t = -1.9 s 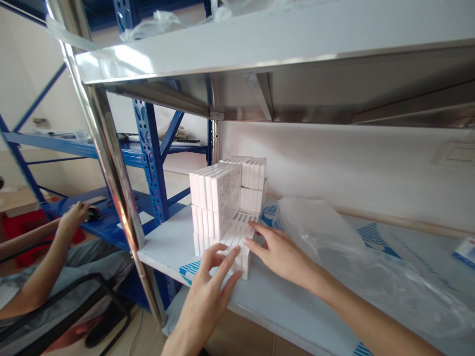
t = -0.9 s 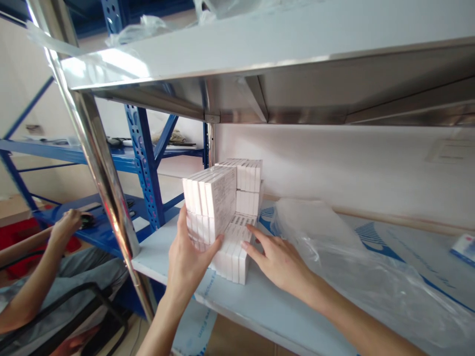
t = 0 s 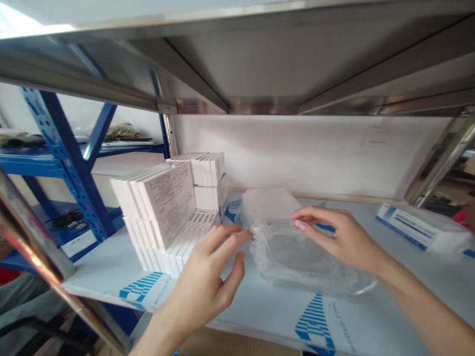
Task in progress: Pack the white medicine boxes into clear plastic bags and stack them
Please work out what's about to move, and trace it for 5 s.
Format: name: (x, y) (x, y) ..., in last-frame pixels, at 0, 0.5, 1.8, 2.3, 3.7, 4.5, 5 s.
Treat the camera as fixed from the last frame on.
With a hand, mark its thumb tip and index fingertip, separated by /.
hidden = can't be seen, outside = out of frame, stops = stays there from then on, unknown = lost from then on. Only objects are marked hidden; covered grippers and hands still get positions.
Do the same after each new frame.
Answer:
clear plastic bag: (304, 259) (342, 260) (339, 256) (342, 281) (329, 267) (326, 274) (317, 240)
left hand: (236, 256)/(254, 238) (292, 218)/(302, 214) (287, 213)/(286, 221) (302, 257)/(290, 248) (281, 203)/(271, 225) (283, 222)/(266, 227) (279, 204)/(276, 197)
right hand: (297, 224)/(290, 223) (310, 237)/(295, 216) (335, 217)/(334, 217) (344, 219)/(350, 228) (359, 211)/(357, 216) (346, 213)/(350, 227) (356, 207)/(358, 204)

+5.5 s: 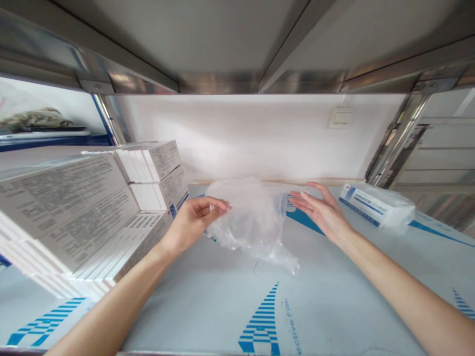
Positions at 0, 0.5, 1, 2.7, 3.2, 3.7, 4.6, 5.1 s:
clear plastic bag: (254, 222) (248, 209) (257, 200) (229, 214) (249, 185) (346, 225) (240, 200) (240, 196)
left hand: (230, 209)/(229, 207) (232, 213)/(220, 177) (226, 209)/(222, 193) (210, 166)/(225, 125) (248, 138)/(252, 110) (283, 167)/(280, 157) (233, 181)/(228, 175) (226, 167)/(227, 161)
right hand: (301, 193)/(308, 185) (282, 237)/(286, 237) (316, 196)/(315, 193) (254, 180)/(243, 154) (284, 165)/(279, 165) unknown

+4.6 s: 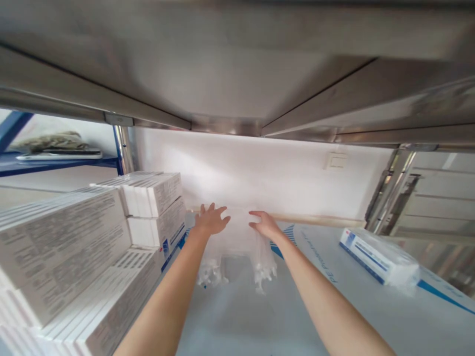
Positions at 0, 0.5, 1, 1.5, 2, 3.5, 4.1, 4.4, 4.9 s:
clear plastic bag: (383, 258) (383, 258) (383, 258) (405, 267) (379, 249) (243, 335) (240, 323) (241, 332) outside
bunch of white and blue medicine boxes: (376, 258) (376, 258) (376, 258) (391, 262) (372, 248) (239, 349) (235, 346) stops
left hand: (232, 217)/(228, 209) (226, 207)/(228, 199) (261, 275)/(265, 274) (330, 293)/(333, 290) (339, 288)/(346, 276) (208, 311)/(223, 305) (211, 248)/(214, 258) (220, 282)/(223, 298) outside
right hand: (249, 224)/(248, 212) (262, 224)/(261, 217) (293, 260)/(286, 253) (360, 250)/(355, 239) (377, 251)/(383, 242) (255, 311)/(271, 317) (253, 309)/(257, 310) (289, 280)/(297, 317) outside

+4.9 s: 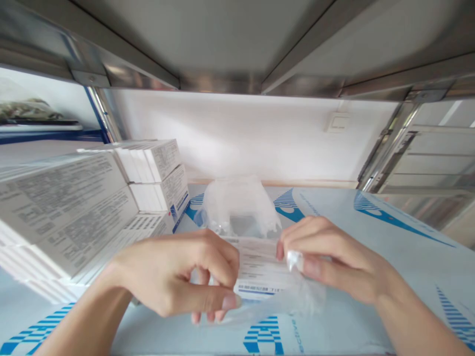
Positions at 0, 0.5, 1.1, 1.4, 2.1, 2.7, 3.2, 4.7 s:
clear plastic bag: (271, 287) (263, 282) (245, 265) stops
bunch of white and blue medicine boxes: (254, 269) (252, 264) (248, 263) (246, 259) (264, 212) (146, 241) (87, 267) (118, 230)
left hand: (238, 290)/(217, 319) (226, 281)/(244, 238) (230, 288)/(237, 236) (228, 289)/(228, 220) (229, 260)/(211, 192) (155, 290)/(108, 251) (89, 300)/outside unknown
right hand: (303, 269)/(314, 293) (288, 264)/(285, 275) (269, 299)/(257, 259) (258, 296)/(248, 253) (267, 223)/(261, 199) (117, 200)/(150, 170) (71, 237)/(118, 209) (219, 215)/(218, 199)

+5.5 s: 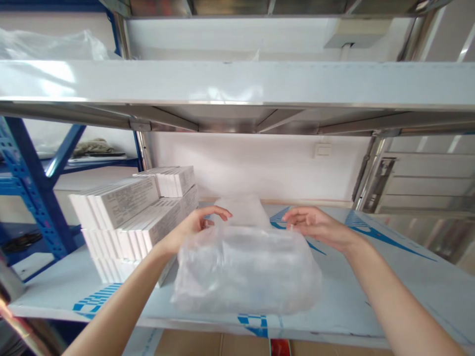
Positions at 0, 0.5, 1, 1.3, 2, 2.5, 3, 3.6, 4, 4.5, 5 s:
clear plastic bag: (249, 269) (262, 273) (267, 283) (271, 286) (268, 258) (255, 256) (255, 249) (255, 237) (250, 230) (245, 219) (243, 216)
left hand: (224, 231)/(230, 220) (245, 221)/(246, 199) (252, 231)/(247, 196) (243, 227)/(247, 217) (235, 218)/(226, 230) (226, 229)/(224, 235) (233, 224)/(224, 228) (228, 213)/(227, 206) (231, 222)/(226, 195) (233, 224)/(231, 204) (230, 220)/(231, 208)
right hand: (293, 231)/(284, 223) (309, 248)/(261, 229) (249, 231)/(242, 222) (267, 219)/(267, 224) (291, 203)/(292, 204) (295, 209)/(299, 214) (288, 207)/(291, 210) (289, 207)/(295, 203) (282, 208)/(281, 214) (266, 226)/(267, 231) (264, 233)/(266, 224)

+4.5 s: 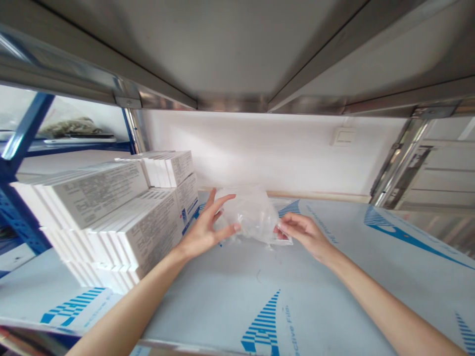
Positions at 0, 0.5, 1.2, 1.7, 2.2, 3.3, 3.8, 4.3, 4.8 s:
clear plastic bag: (252, 216) (250, 212) (248, 210) (247, 207) (251, 212) (266, 212) (255, 209) (246, 195) (245, 203)
left hand: (237, 222)/(234, 197) (233, 217)/(234, 201) (210, 211)/(220, 201) (212, 207)/(218, 195) (215, 195)/(215, 196) (249, 205)/(243, 209) (237, 195)/(229, 192) (226, 181)/(228, 183) (231, 182)/(233, 181)
right hand: (278, 226)/(279, 231) (276, 235)/(277, 223) (289, 217)/(291, 217) (292, 214)/(294, 209) (304, 210)/(293, 207) (287, 195)/(302, 177) (282, 202)/(292, 181) (270, 186)/(267, 183) (258, 183)/(256, 179)

